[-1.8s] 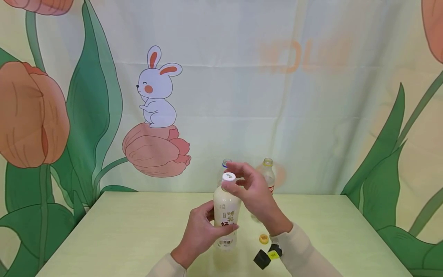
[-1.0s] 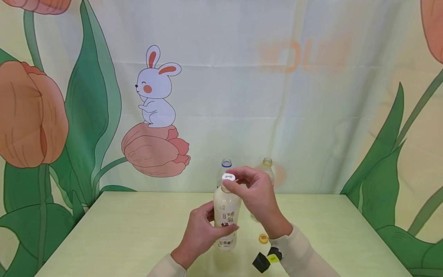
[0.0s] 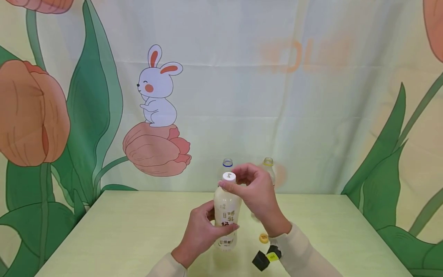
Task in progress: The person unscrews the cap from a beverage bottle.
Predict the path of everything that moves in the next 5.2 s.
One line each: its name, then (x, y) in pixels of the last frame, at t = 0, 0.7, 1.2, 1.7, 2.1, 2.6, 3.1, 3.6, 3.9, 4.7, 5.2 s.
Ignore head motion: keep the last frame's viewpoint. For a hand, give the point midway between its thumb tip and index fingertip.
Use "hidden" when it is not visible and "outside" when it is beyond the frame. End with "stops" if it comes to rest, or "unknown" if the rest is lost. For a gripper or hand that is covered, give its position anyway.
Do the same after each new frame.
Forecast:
cream-colored milk tea bottle: (226, 215) (226, 214) (226, 216) (225, 216) (225, 215) (226, 215) (223, 215) (214, 212) (201, 203) (190, 191) (188, 190)
white bottle cap: (229, 178) (228, 177) (228, 178) (228, 177) (227, 177) (227, 177) (225, 177) (223, 176) (218, 189) (194, 224) (185, 231)
left hand: (228, 206) (228, 205) (227, 206) (227, 206) (227, 207) (227, 207) (225, 205) (216, 204) (204, 196) (194, 186) (192, 184)
right hand: (220, 174) (219, 170) (219, 175) (219, 173) (220, 171) (221, 170) (216, 173) (215, 172) (210, 185) (191, 217) (183, 224)

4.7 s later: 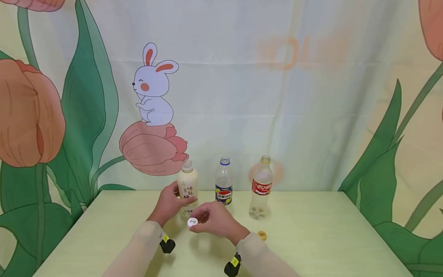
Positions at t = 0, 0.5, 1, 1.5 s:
white bottle cap: (192, 222) (183, 230) stops
right hand: (189, 215) (181, 222) stops

